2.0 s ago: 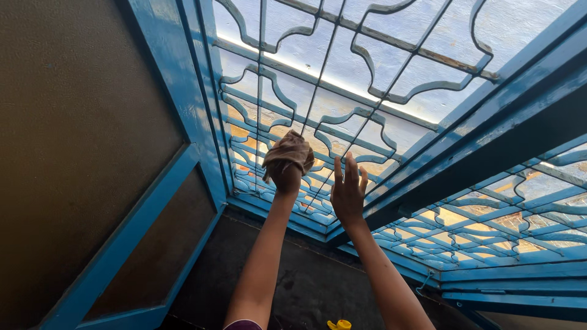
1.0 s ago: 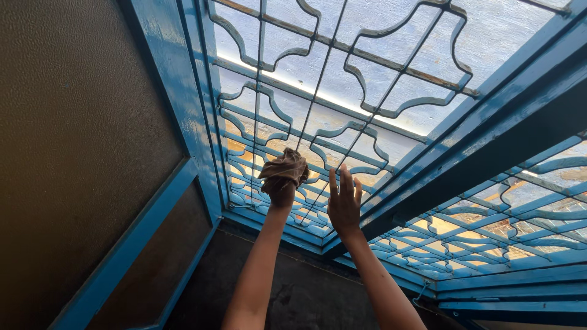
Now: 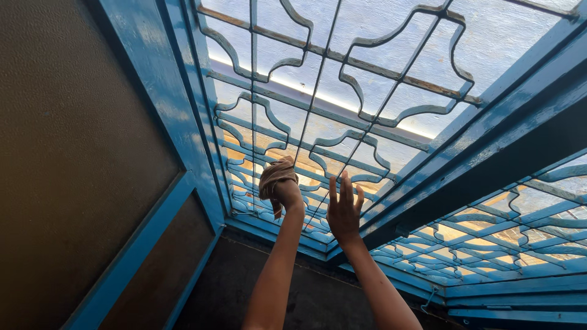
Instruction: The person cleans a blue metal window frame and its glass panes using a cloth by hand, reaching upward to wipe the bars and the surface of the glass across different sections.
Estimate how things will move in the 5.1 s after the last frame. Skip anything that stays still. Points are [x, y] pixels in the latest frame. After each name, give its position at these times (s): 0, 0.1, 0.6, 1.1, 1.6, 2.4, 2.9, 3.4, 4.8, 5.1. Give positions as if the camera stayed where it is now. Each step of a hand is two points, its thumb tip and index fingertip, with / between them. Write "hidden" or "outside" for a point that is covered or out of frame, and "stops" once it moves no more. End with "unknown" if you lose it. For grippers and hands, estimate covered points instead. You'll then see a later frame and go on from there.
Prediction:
brown cleaning cloth: [276, 176] [275, 178] [298, 187] [309, 198] [329, 221] [351, 219] [334, 227] [346, 209] stops
left hand: [283, 179]/[276, 171] [284, 182]/[276, 175] [304, 184]/[297, 177] [320, 194]/[316, 190] [332, 214]/[332, 216] [330, 134]/[315, 70] [310, 145]/[310, 93] [309, 145]/[302, 99] [308, 143]/[293, 94] [310, 143]/[293, 93]
right hand: [336, 197]/[332, 179] [336, 197]/[332, 180] [342, 201]/[333, 180] [336, 202]/[335, 181] [337, 229]/[345, 204] [335, 226]/[358, 210] [326, 204]/[335, 201] [322, 215]/[344, 198] [315, 224]/[336, 205] [319, 217]/[341, 205]

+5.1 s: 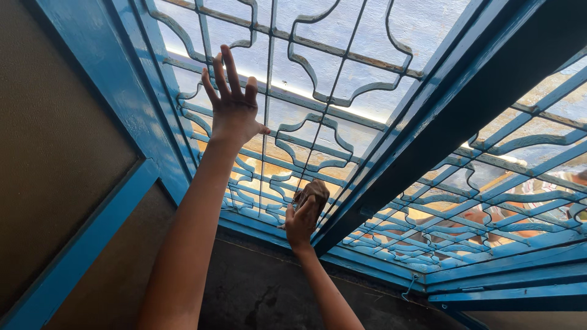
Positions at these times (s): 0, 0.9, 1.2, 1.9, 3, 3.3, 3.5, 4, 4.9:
brown cleaning cloth: [313, 195] [306, 202] [310, 196] [305, 193] [269, 206] [270, 203] [278, 196] [300, 204] [259, 248]
left hand: [272, 129]/[249, 77] [273, 130]/[248, 81] [272, 132]/[249, 80] [272, 132]/[251, 81] [273, 134]/[255, 82] [274, 134]/[256, 84] [275, 135]/[256, 85] [273, 131]/[254, 82] [254, 226]/[264, 225]
right hand: [289, 204]/[310, 190] [307, 192]/[318, 176] [304, 203]/[311, 188] [293, 209]/[290, 193] [257, 189]/[274, 184] [260, 190]/[274, 184] [269, 192]/[272, 177] [299, 221]/[285, 199] [298, 212]/[299, 191]

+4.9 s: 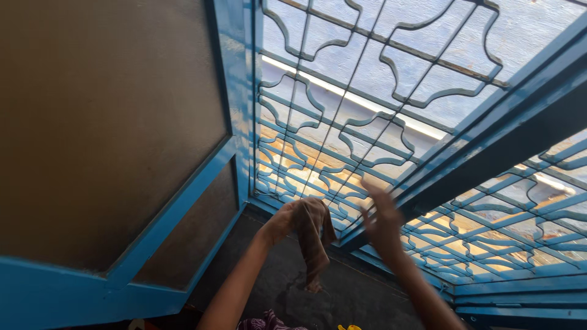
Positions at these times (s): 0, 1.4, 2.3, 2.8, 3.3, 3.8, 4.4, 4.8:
brown cleaning cloth: [314, 234] [328, 195] [345, 195] [336, 192] [345, 193] [352, 199] [351, 202] [350, 211]
left hand: [312, 213]/[320, 214] [329, 183]/[328, 183] [347, 191]/[344, 189] [344, 187]/[342, 185] [355, 195]/[355, 194] [367, 204]/[366, 197] [367, 212]/[366, 206] [365, 210]/[371, 199]
right hand: [361, 205]/[366, 187] [522, 149]/[571, 123] [521, 164]/[566, 138] [519, 175]/[570, 152] [516, 174]/[568, 149] [516, 175]/[567, 150] [520, 174]/[572, 148] [521, 172]/[571, 145]

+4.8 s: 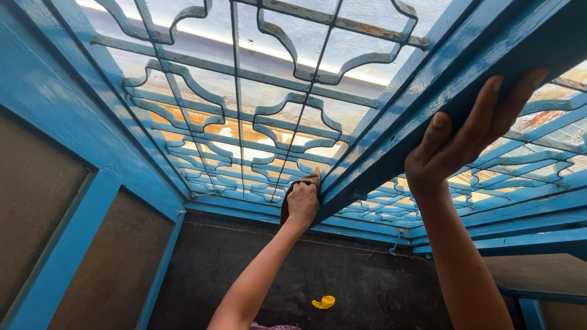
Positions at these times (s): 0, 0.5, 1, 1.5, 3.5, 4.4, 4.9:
brown cleaning cloth: [295, 194] [295, 194] [290, 187] [291, 186] [260, 175] [261, 182] [277, 174]
left hand: [310, 189]/[313, 175] [297, 197]/[296, 190] [304, 192]/[303, 186] [303, 192]/[304, 189] [264, 184]/[265, 174] [260, 187]/[259, 182] [282, 174]/[278, 170]
right hand: [447, 127]/[492, 85] [443, 124]/[485, 85] [441, 123]/[483, 88] [440, 118]/[480, 84] [322, 197]/[310, 185] [301, 193]/[289, 167] [300, 192]/[288, 168]

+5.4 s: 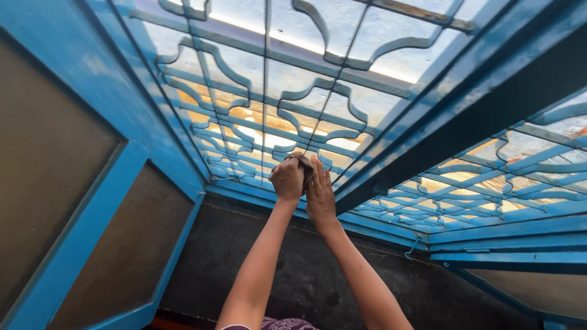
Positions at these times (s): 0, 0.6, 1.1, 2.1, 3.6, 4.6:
brown cleaning cloth: [302, 167] [263, 156] [251, 165] [254, 169] [252, 166] [232, 151]
left hand: [301, 161]/[298, 161] [266, 157]/[267, 149] [256, 166]/[252, 161] [253, 172]/[251, 166] [250, 163]/[250, 154] [222, 138]/[226, 134]

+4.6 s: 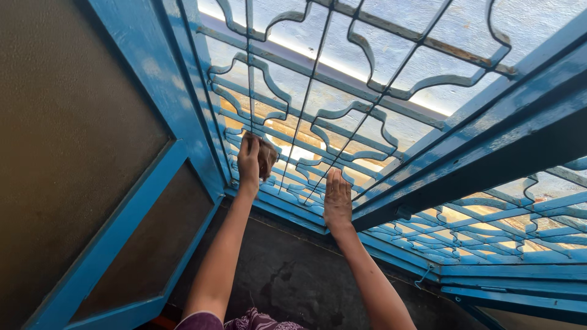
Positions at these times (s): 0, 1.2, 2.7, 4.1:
brown cleaning cloth: [262, 156] [275, 171] [270, 166] [277, 174]
left hand: [255, 142]/[259, 139] [285, 174]/[280, 165] [276, 175]/[271, 167] [295, 175]/[290, 168]

